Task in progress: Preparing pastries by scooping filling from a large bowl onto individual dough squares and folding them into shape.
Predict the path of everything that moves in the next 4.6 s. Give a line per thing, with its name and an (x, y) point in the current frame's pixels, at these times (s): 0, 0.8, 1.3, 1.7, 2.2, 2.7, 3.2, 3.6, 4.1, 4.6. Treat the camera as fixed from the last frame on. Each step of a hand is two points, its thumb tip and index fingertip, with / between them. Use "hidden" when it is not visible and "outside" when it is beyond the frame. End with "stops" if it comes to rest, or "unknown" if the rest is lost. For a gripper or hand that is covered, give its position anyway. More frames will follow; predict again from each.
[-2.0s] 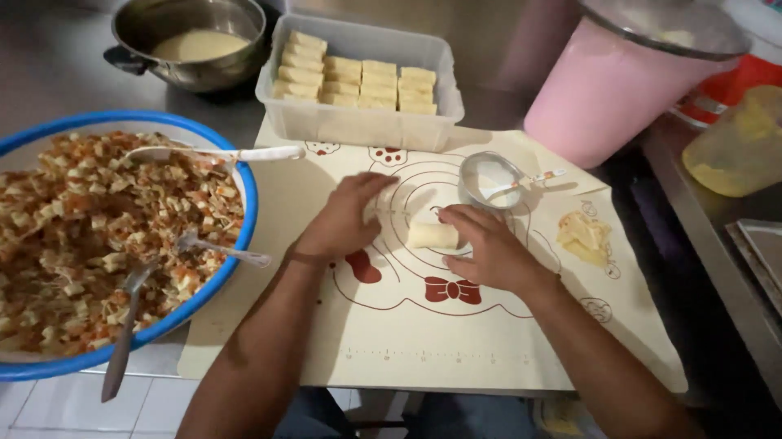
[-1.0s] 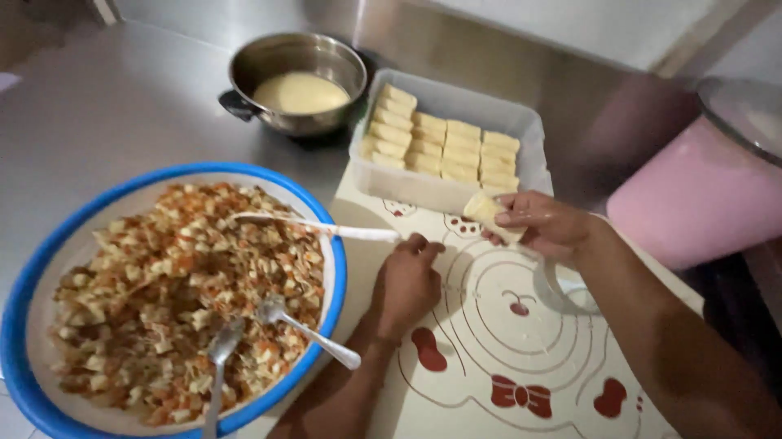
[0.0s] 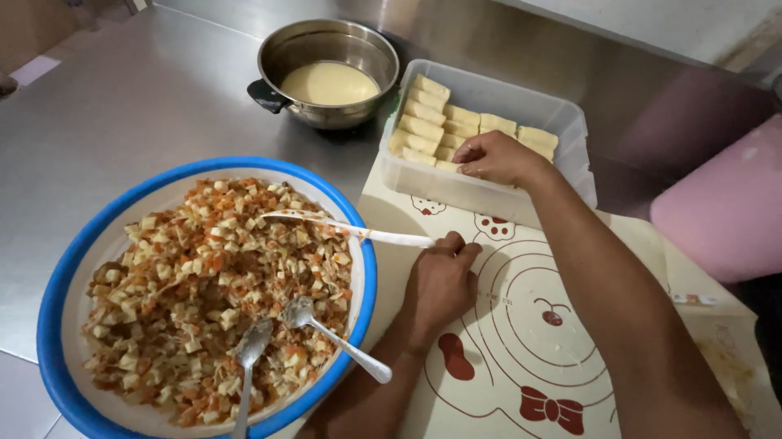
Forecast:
left hand: (469, 270)/(480, 250) (483, 258)/(477, 255) (678, 405)/(669, 406) (573, 373)/(587, 363) outside outside/(657, 435) (581, 414)/(583, 414) (582, 427)/(592, 436) (563, 405)/(563, 401) (563, 430)/(592, 432)
right hand: (462, 173)/(456, 160) outside outside outside outside outside outside outside outside outside

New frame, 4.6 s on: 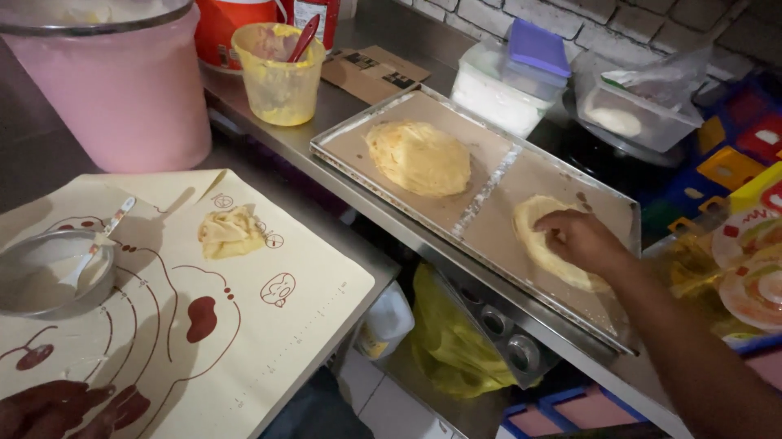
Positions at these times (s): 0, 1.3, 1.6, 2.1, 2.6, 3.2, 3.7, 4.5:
thin round dough wrapper: (550, 249) (555, 243) (559, 243) (558, 243) (565, 241) (582, 241) (622, 242) (526, 171)
left hand: (140, 413)/(122, 401) (112, 402)/(132, 398) (125, 401)/(125, 397) (111, 398)/(126, 392) (103, 399)/(120, 392) (99, 412)/(125, 394) (122, 430)/(145, 410) (285, 357)/(330, 336)
right hand: (549, 238)/(535, 229) (553, 236)/(547, 224) (558, 231)/(550, 222) (560, 218)/(548, 215) (576, 222)/(590, 212) (617, 244)/(621, 227) (678, 210)/(679, 201) (567, 142)/(566, 127)

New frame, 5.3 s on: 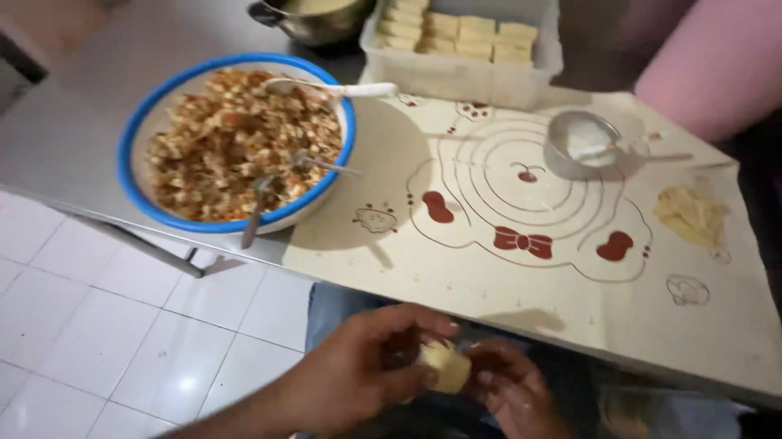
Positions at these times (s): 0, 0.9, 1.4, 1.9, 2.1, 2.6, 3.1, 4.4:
thin round dough wrapper: (445, 365) (514, 413) (518, 382) (652, 362) (626, 334) (568, 287) (515, 273) (526, 274)
left hand: (437, 375)/(453, 333) (497, 378)/(524, 342) (478, 359)/(500, 331) (494, 314)/(609, 306) (508, 307)/(594, 274) (515, 264)/(543, 224) (473, 236)/(512, 175) (492, 239)/(532, 190)
right hand: (481, 376)/(478, 350) (482, 407)/(501, 371) (561, 380)/(538, 352) (706, 328)/(625, 300) (719, 303)/(646, 264) (633, 279)/(606, 246) (582, 259)/(568, 239) (604, 267)/(586, 240)

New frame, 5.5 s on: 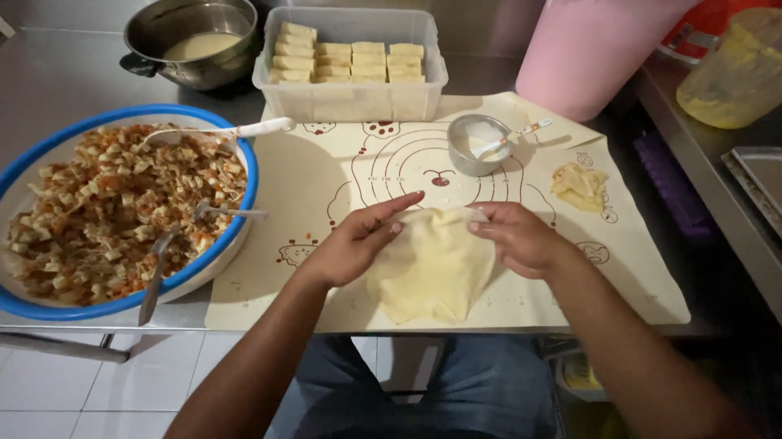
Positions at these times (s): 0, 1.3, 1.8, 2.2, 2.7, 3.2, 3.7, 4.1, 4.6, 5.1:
thin round dough wrapper: (431, 266) (430, 268) (437, 269) (432, 272) (429, 267) (426, 257) (424, 254) (421, 249) (423, 250) (424, 265)
left hand: (397, 230)/(421, 196) (392, 210)/(397, 185) (424, 269)/(431, 249) (398, 279)/(403, 259) (401, 293)/(406, 274) (415, 302)/(413, 302) (406, 288)/(411, 282) (410, 289)/(414, 283) (410, 287)/(415, 285) (413, 324)/(414, 322)
right hand: (470, 228)/(452, 219) (489, 200)/(483, 188) (466, 275)/(476, 266) (480, 263)/(477, 248) (485, 290)/(480, 278) (454, 307)/(453, 306) (448, 291)/(445, 288) (433, 283)/(433, 285) (444, 286)/(438, 288) (444, 328)/(439, 315)

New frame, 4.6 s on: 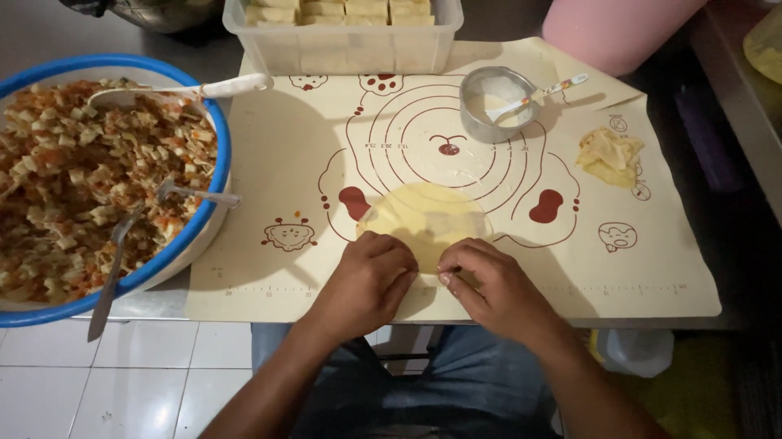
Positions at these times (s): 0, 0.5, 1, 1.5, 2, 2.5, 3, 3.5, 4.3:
thin round dough wrapper: (425, 232) (426, 250) (428, 247) (426, 250) stops
metal spoon: (114, 271) (114, 271) (114, 271) (114, 271) (114, 271) (114, 271) (114, 271) (114, 271) (21, 241)
metal spoon: (198, 194) (198, 194) (198, 194) (198, 194) (198, 194) (198, 194) (198, 194) (198, 194) (146, 193)
left hand: (410, 274)/(415, 271) (412, 318)/(413, 316) (442, 341)/(450, 321) (459, 371)/(471, 329) (430, 323)/(402, 255) (426, 330)/(397, 257) (435, 354)/(431, 277) (254, 365)/(244, 303) outside
right hand: (448, 274)/(441, 276) (447, 321)/(441, 307) (473, 327)/(467, 304) (475, 338)/(460, 310) (453, 331)/(478, 262) (454, 332)/(481, 260) (447, 327)/(468, 263) (314, 290)/(300, 227) (164, 180)/(167, 178)

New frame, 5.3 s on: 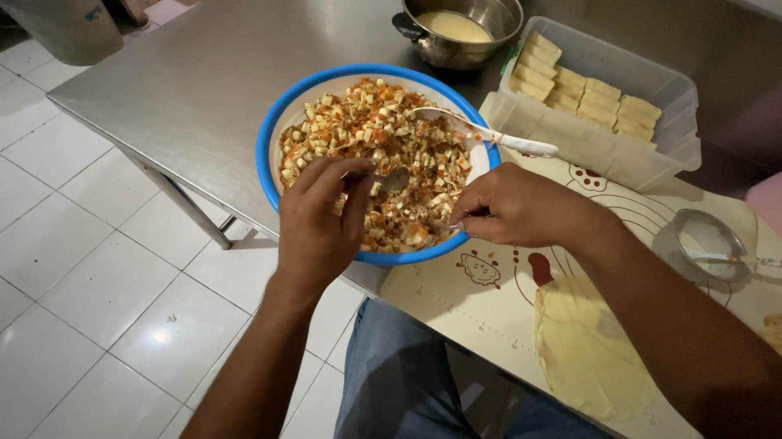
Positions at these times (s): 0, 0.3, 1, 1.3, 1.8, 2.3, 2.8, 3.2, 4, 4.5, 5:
metal spoon: (379, 179) (367, 157) (590, 318) (612, 385) (636, 401) (588, 355) (601, 363) (612, 362) (583, 344) (588, 347) (594, 354)
metal spoon: (442, 229) (436, 221) (635, 364) (626, 381) (640, 383) (645, 426) (633, 398) (630, 391) (654, 390) (619, 402) (652, 397)
left hand: (365, 174)/(371, 163) (341, 169)/(341, 152) (563, 346)/(568, 347) (598, 424)/(607, 419) outside (571, 371)/(582, 369) (589, 374)/(598, 375) (608, 383)/(615, 381) (566, 356)/(576, 355) (578, 355)/(586, 353) (585, 367)/(595, 367)
right hand: (462, 222)/(457, 230) (463, 212)/(454, 220) (659, 381)/(647, 364) (644, 406)/(640, 387) (662, 416)/(659, 394) outside outside/(665, 418) (660, 433)/(658, 409) (680, 429)/(675, 403) (639, 437)/(635, 412) outside/(677, 414)

